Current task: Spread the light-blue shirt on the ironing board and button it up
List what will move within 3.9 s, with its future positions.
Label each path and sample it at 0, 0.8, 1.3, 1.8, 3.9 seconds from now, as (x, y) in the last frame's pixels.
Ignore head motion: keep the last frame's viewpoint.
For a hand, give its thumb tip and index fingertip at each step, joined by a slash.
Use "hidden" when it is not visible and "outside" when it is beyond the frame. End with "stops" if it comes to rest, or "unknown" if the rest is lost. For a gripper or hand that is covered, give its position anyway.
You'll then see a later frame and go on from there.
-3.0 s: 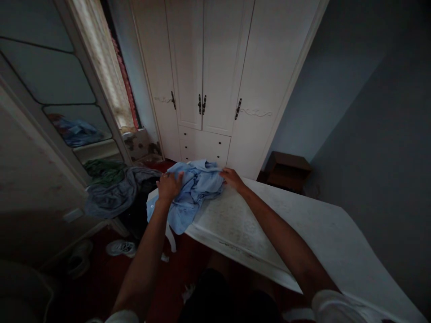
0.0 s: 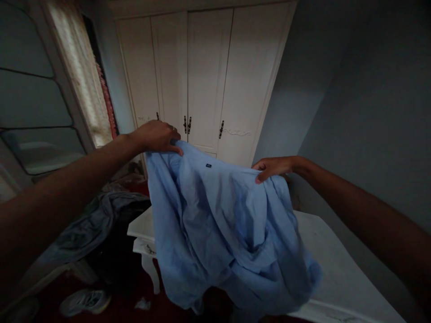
light-blue shirt: (222, 231) (245, 214) (225, 211) (218, 217) (220, 237)
right hand: (258, 181)/(255, 181) (349, 165)/(341, 154) (323, 95)/(333, 92) (290, 141)/(289, 136) (283, 225)/(283, 227)

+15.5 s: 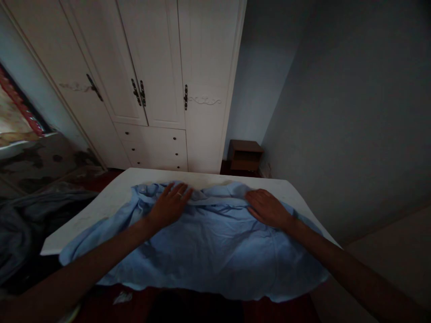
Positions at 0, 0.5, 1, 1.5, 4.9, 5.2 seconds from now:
light-blue shirt: (209, 240) (209, 243) (208, 242) (207, 235) (198, 225) (184, 225)
left hand: (183, 202)/(192, 192) (205, 205)/(209, 200) (161, 193)/(172, 185) (145, 160)/(151, 153) (167, 198)/(163, 182) (211, 242)/(212, 215)
right hand: (249, 208)/(243, 199) (221, 204)/(215, 200) (255, 202)/(247, 196) (275, 167)/(272, 167) unknown

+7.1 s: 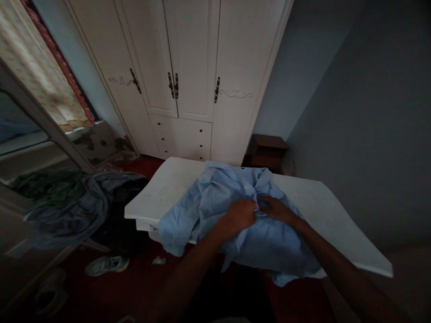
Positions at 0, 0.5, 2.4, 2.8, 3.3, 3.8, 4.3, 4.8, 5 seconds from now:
left hand: (249, 211)/(255, 208) (219, 208)/(216, 201) (219, 165)/(216, 165) (208, 150)/(207, 149) (205, 161)/(203, 161) (199, 160)/(194, 160) (232, 136)/(231, 134) (230, 165)/(233, 162) (232, 168)/(240, 162)
right hand: (258, 208)/(256, 201) (254, 187)/(253, 184) (261, 165)/(264, 169) (264, 168)/(264, 170) (270, 172)/(272, 167) (278, 175)/(278, 172) (269, 151)/(271, 150) (256, 171)/(253, 166) (253, 174)/(246, 165)

